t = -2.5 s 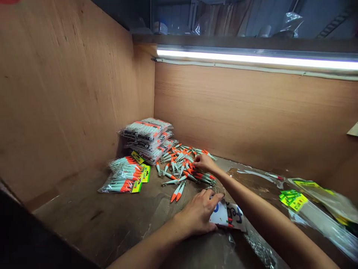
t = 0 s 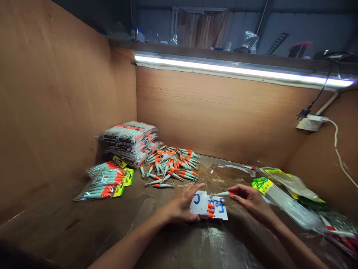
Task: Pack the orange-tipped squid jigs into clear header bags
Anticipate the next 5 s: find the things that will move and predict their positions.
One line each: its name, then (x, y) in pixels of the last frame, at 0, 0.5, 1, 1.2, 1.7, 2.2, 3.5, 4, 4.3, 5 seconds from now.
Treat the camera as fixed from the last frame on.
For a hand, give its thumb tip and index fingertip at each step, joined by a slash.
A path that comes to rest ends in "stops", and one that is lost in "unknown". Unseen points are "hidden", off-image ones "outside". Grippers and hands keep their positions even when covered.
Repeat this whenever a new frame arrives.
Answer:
folded white card with blue writing: (208, 205) (207, 209) (209, 214) (208, 219) (208, 214) (212, 206) (219, 219) (216, 218) (214, 222) (223, 218)
stack of clear header bags: (284, 203) (284, 203) (284, 203) (284, 203) (284, 203) (284, 203) (284, 203) (284, 203) (284, 203) (280, 196)
orange-tipped squid jig: (223, 194) (213, 206) hidden hidden hidden hidden hidden hidden hidden hidden
orange-tipped squid jig: (163, 185) (163, 185) (163, 185) (159, 187) (217, 187) (236, 200) (222, 212) hidden hidden hidden
left hand: (198, 224)/(204, 185) (200, 227)/(206, 187) (207, 233)/(204, 200) (205, 233)/(204, 205) (204, 235)/(206, 193) (201, 220)/(207, 187) (210, 237)/(218, 205) (213, 240)/(219, 206) (196, 201)/(198, 182) (204, 202)/(209, 193)
right hand: (230, 192)/(227, 191) (210, 204)/(210, 210) (174, 188)/(173, 186) (168, 187)/(167, 187) (222, 190)/(213, 181) (236, 198)/(227, 187) (223, 208)/(223, 211) (221, 225)/(215, 199) (222, 244)/(208, 214) (275, 198)/(274, 193)

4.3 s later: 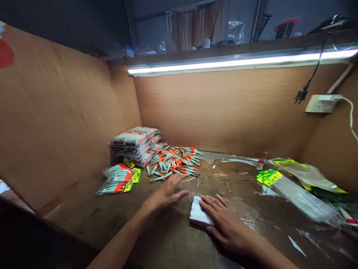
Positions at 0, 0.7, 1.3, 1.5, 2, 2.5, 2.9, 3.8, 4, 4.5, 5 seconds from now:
folded white card with blue writing: (202, 211) (211, 208) (211, 208) (211, 208) (211, 208) (211, 208) (211, 208) (211, 208) (216, 200) (229, 192) (226, 202)
stack of clear header bags: (294, 195) (288, 187) (273, 164) (200, 177) (155, 209) (161, 204) (155, 205) stops
clear bag with yellow header: hidden hidden hidden hidden hidden hidden hidden (188, 189) (189, 191) (189, 203) (189, 218)
left hand: (188, 193)/(191, 176) (197, 195)/(203, 186) (197, 191)/(199, 180) (177, 169)/(188, 175) (146, 201)/(149, 187) (157, 196)/(156, 192) (158, 184)/(160, 185) (191, 174)/(188, 185) (191, 174)/(189, 187) (197, 186)/(192, 198) (202, 203)/(199, 201)
right hand: (213, 231)/(199, 204) (279, 190)/(279, 185) (277, 170)/(274, 170) (211, 181)/(206, 179) (220, 218)/(212, 217) unknown

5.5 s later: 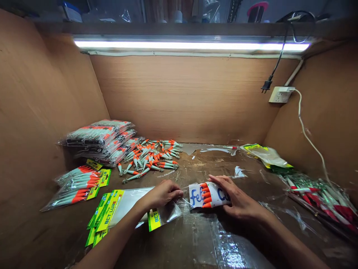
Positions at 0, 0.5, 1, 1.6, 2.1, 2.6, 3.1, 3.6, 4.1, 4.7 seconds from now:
folded white card with blue writing: (209, 195) (210, 200) (210, 200) (205, 204) (211, 208) (209, 215) (205, 217) (202, 219) (202, 225) (202, 221)
clear bag with yellow header: (169, 213) (170, 216) (172, 219) (171, 219) (167, 218) (164, 229) (164, 232) (165, 225) (164, 228) (163, 222)
left hand: (184, 193)/(181, 199) (185, 198)/(185, 199) (187, 201)/(188, 198) (187, 204)/(190, 186) (200, 217)/(197, 209) (199, 220)/(206, 221) (197, 220)/(200, 223) (196, 257)/(191, 217) outside/(196, 226) (199, 249)/(194, 206)
right hand: (229, 205)/(211, 178) (235, 210)/(213, 176) (235, 210)/(213, 177) (227, 214)/(207, 182) (223, 221)/(206, 184) (224, 228)/(201, 204) (222, 231)/(202, 197) (220, 232)/(203, 213) (218, 243)/(198, 207) (215, 239)/(201, 212)

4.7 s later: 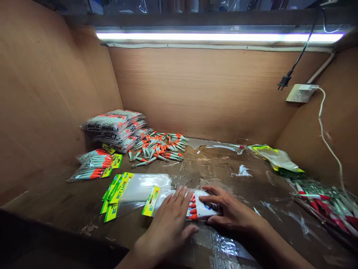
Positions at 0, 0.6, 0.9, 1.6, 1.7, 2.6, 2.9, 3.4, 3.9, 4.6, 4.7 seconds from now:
folded white card with blue writing: (200, 205) (213, 203) (221, 194) (187, 140) (175, 134) (178, 138) (176, 137) (185, 142) (198, 142) (229, 176) (227, 169)
clear bag with yellow header: (165, 203) (172, 192) (176, 186) (183, 163) (176, 158) (180, 165) (183, 164) (193, 172) (198, 172) (191, 198) (190, 199)
left hand: (196, 231)/(194, 194) (208, 228)/(214, 191) (216, 207)/(214, 179) (186, 159)/(188, 144) (183, 155)/(185, 140) (191, 151)/(186, 143) (187, 145)/(186, 141) (198, 166)/(196, 146) (205, 175)/(202, 169) (196, 191)/(203, 181) (197, 193)/(203, 183)
right hand: (211, 225)/(201, 200) (210, 218)/(204, 189) (216, 208)/(221, 177) (219, 190)/(226, 164) (219, 190)/(225, 165) (215, 193)/(210, 175) (213, 193)/(207, 179) (189, 158)/(188, 133) (201, 138)/(209, 129) (232, 162)/(233, 154) (218, 165)/(214, 160)

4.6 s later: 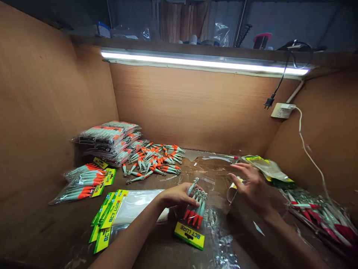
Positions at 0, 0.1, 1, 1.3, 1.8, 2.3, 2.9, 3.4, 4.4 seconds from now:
folded white card with blue writing: (233, 191) (232, 186) (222, 187) stops
clear bag with yellow header: (193, 217) (192, 218) (189, 223) (189, 225) (190, 228) (192, 228) (196, 221) (199, 224) (204, 224)
left hand: (199, 208)/(204, 196) (200, 210)/(204, 199) (198, 219)/(206, 201) (197, 219)/(204, 201) (201, 227)/(205, 211) (200, 223)/(206, 207) (203, 215)/(210, 194) (205, 218)/(210, 198) (207, 210)/(208, 200)
right hand: (232, 176)/(231, 168) (219, 180)/(215, 174) (204, 184)/(203, 183) (223, 179)/(221, 176) (212, 186)/(213, 192) (203, 191)/(205, 196) (205, 194)/(200, 188) (204, 196)/(199, 190) (208, 193)/(203, 192)

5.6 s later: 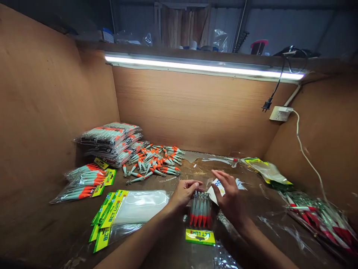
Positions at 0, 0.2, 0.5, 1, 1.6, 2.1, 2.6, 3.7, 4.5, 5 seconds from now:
clear bag with yellow header: (200, 217) (200, 219) (199, 218) (204, 212) (197, 222) (194, 230) (195, 239) (194, 247) (189, 258) (81, 186)
left hand: (202, 183)/(204, 184) (201, 185)/(204, 190) (202, 187)/(204, 194) (199, 178)/(202, 177) (197, 190)/(198, 196) (195, 200)/(193, 203) unknown
right hand: (212, 185)/(210, 174) (202, 185)/(195, 181) (203, 175)/(202, 177) (249, 168)/(245, 166) (202, 194)/(201, 199) (203, 201)/(201, 204) (206, 209)/(201, 211) (203, 220)/(201, 208) (206, 229)/(203, 236) (217, 203)/(218, 188)

